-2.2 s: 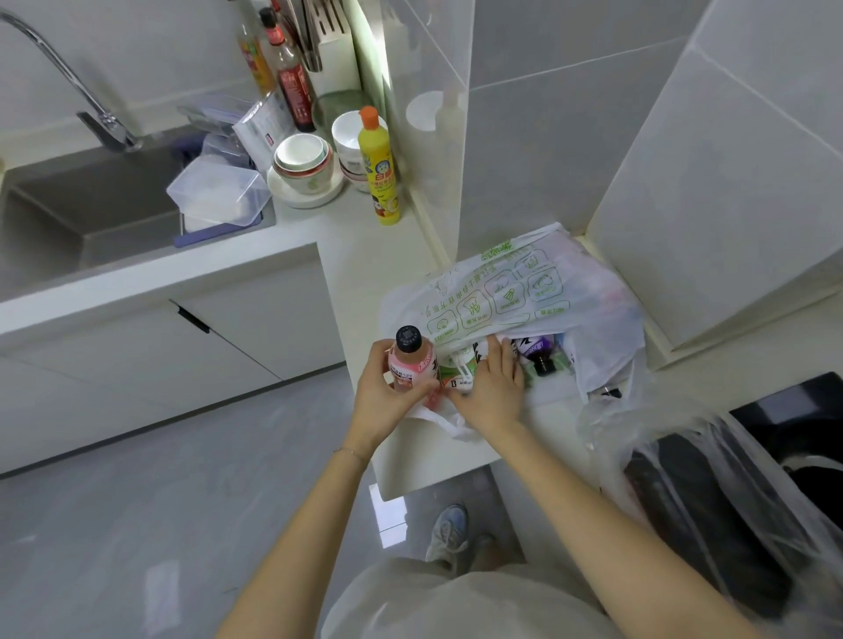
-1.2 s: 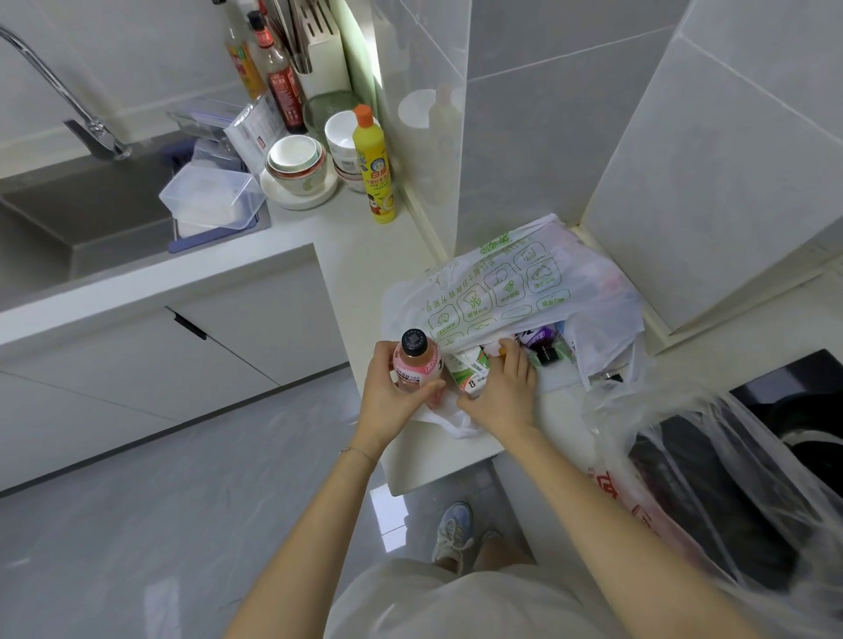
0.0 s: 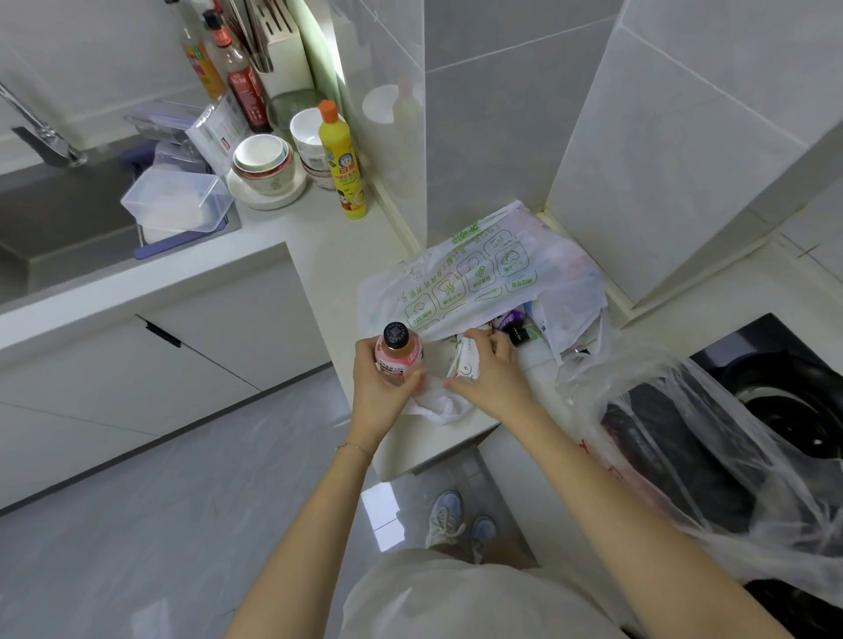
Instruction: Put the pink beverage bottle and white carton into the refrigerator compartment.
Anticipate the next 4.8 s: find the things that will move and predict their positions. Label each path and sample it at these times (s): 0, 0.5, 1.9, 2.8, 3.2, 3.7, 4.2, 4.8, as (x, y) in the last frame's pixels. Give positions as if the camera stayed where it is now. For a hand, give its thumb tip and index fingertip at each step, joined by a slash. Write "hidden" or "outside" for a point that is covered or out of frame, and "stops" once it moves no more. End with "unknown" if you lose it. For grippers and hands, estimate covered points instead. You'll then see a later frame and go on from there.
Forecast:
pink beverage bottle: (398, 356) (406, 373) hidden hidden hidden hidden hidden hidden
white and green milk carton: (464, 358) (489, 352) hidden hidden hidden hidden hidden hidden
right hand: (446, 383)/(465, 337) (479, 376)/(502, 340) unknown

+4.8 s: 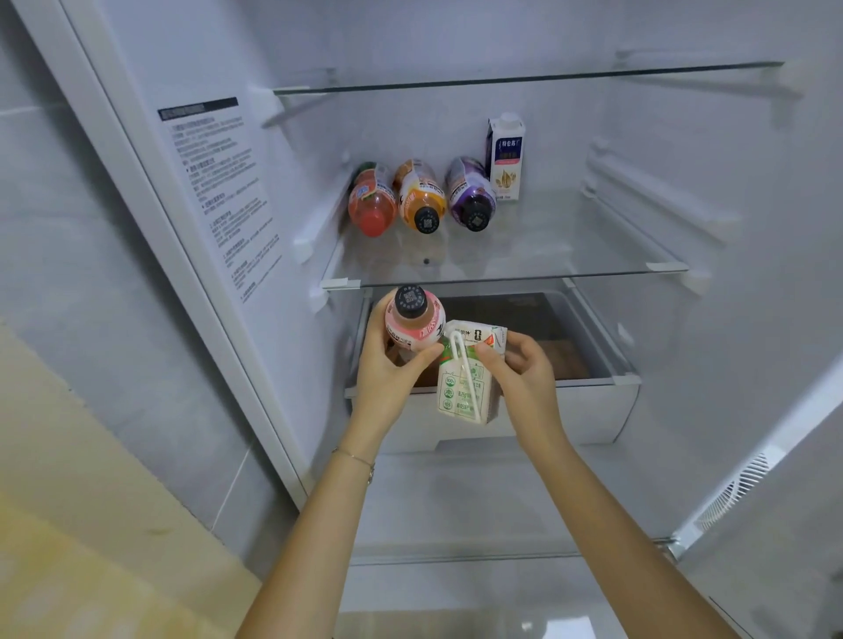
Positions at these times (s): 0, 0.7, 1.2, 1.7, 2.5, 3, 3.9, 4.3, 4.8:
pink beverage bottle: (414, 324) (430, 341) (418, 327) (391, 304) (377, 307) stops
white and green milk carton: (470, 372) (483, 378) (492, 375) (487, 350) (494, 340) (534, 285) (557, 168) (549, 166) (549, 167)
left hand: (443, 351)/(411, 299) (462, 373)/(436, 313) (441, 371)/(410, 308) (400, 337)/(374, 299) (438, 346)/(429, 301) (478, 276)/(464, 236) (492, 190)/(465, 147) (500, 169)/(473, 127) (505, 173)/(478, 135)
right hand: (478, 348)/(488, 333) (486, 352)/(496, 340) (496, 351)/(505, 335) (493, 335)/(501, 314) (501, 325)/(511, 300) (549, 251)/(560, 234) (572, 144)/(586, 121) (563, 144)/(578, 121) (550, 183)/(556, 182)

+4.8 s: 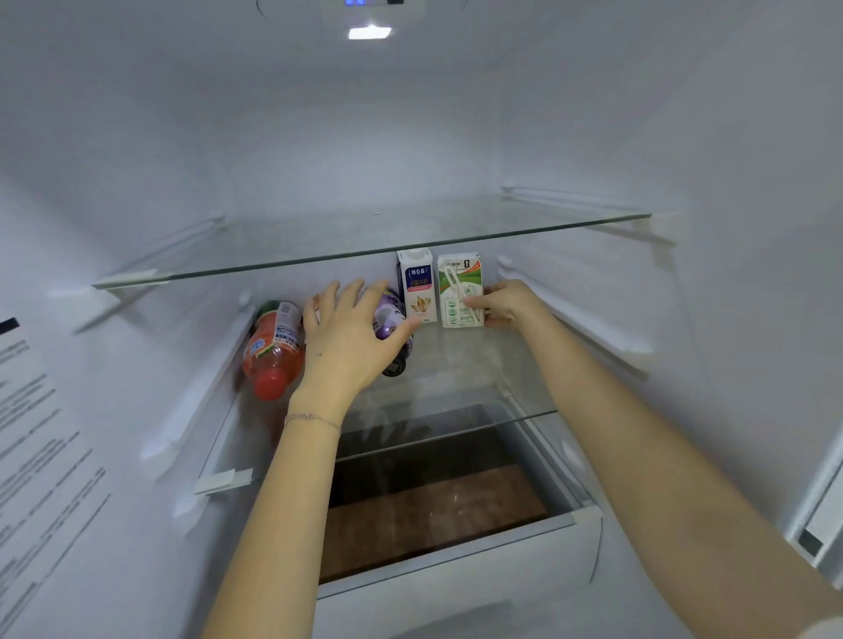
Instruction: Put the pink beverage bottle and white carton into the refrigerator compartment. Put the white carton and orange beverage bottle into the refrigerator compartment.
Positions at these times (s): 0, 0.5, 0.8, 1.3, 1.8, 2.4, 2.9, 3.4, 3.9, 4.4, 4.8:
left hand: (414, 313)/(382, 274) (410, 319)/(380, 281) (393, 325)/(367, 288) (446, 387)/(414, 326) outside/(722, 519) unknown
right hand: (465, 305)/(471, 301) (457, 294)/(469, 291) (447, 299)/(470, 282) (507, 392)/(533, 331) outside unknown

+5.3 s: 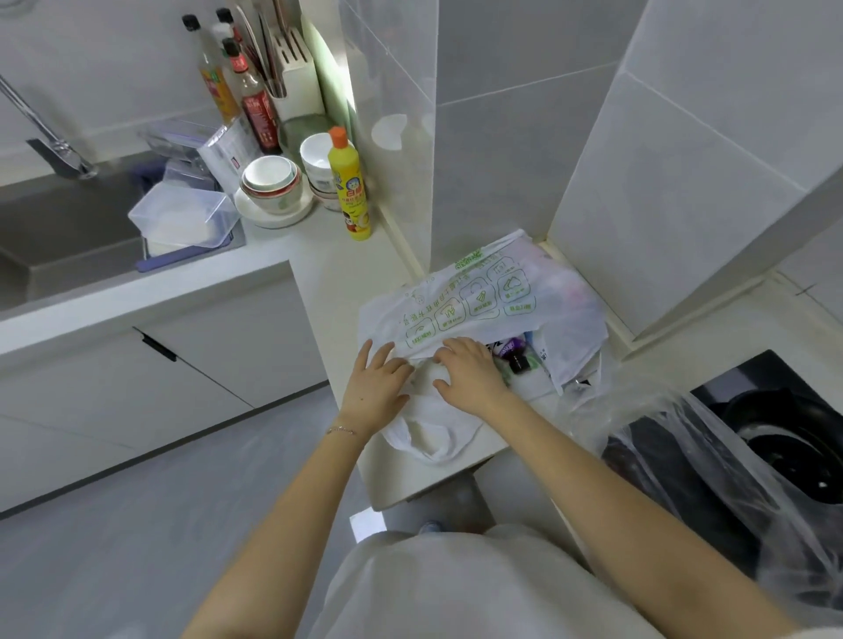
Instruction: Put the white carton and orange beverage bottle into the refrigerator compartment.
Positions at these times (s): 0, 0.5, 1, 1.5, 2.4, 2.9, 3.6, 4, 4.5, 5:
white and green milk carton: hidden (410, 362) (408, 359) (417, 356) (409, 358) (414, 346) (447, 366) (429, 357) stops
left hand: (387, 423)/(398, 390) (380, 405)/(388, 371) (381, 379)/(393, 348) (387, 389)/(400, 356) (397, 373)/(388, 356) (402, 372)/(393, 354) (448, 387)/(439, 357) (431, 377)/(426, 351) (440, 370)/(428, 351) (439, 371)/(429, 353)
right hand: (434, 379)/(437, 357) (422, 368)/(420, 355) (411, 367)/(416, 350) (410, 368)/(432, 350) (404, 365)/(435, 352) (405, 353)/(438, 340) (440, 377)/(457, 342) (467, 378)/(491, 366) (482, 372)/(493, 364) (484, 337)/(496, 330)

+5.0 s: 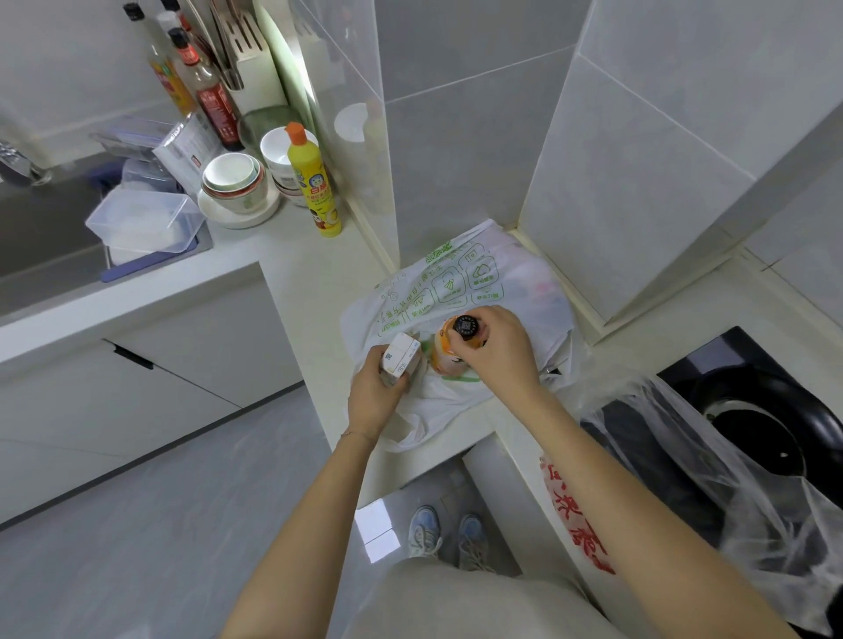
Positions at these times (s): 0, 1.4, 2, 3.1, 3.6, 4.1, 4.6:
white and green milk carton: (400, 357) (357, 402) outside hidden hidden hidden hidden
orange beverage bottle: (454, 348) (444, 376) outside hidden hidden hidden hidden
left hand: (411, 369)/(400, 352) (355, 394)/(337, 367) outside unknown
right hand: (452, 335)/(464, 327) (413, 392)/(445, 304) outside unknown

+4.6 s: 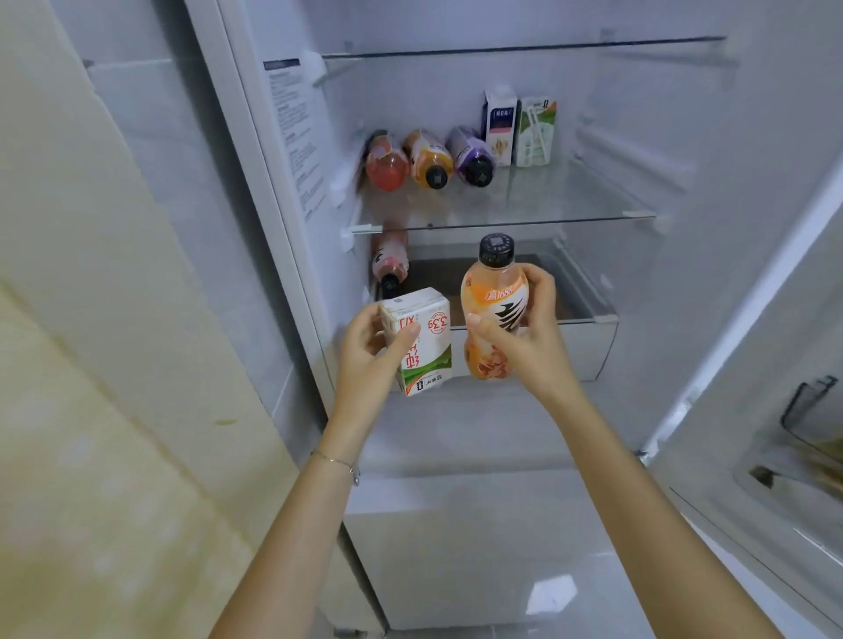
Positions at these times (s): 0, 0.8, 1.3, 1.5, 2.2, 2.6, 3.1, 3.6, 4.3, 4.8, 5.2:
white and green milk carton: (419, 341) (411, 324) (413, 314) (412, 309) (409, 305) (405, 304) (406, 300) (407, 291) (493, 264) (583, 141) (585, 148)
orange beverage bottle: (494, 308) (473, 267) (474, 281) (478, 282) (457, 293) (446, 282) (429, 260) (427, 252) (439, 229) hidden hidden
left hand: (413, 325)/(402, 307) (403, 312)/(392, 294) (402, 303)/(394, 289) (401, 300)/(393, 285) (396, 293)/(390, 278) (395, 293)/(387, 279) (397, 286)/(389, 273) (399, 278)/(390, 264) (483, 248)/(480, 221) (507, 196)/(483, 163) (497, 186)/(474, 148)
right hand: (468, 320)/(508, 269) (457, 307)/(477, 249) (462, 318)/(474, 264) (468, 318)/(484, 264) (454, 353)/(465, 278) (447, 335)/(454, 280) (422, 297)/(438, 256) (417, 284)/(430, 248) (496, 266)/(500, 238) (586, 123)/(612, 115) (578, 137)/(608, 137)

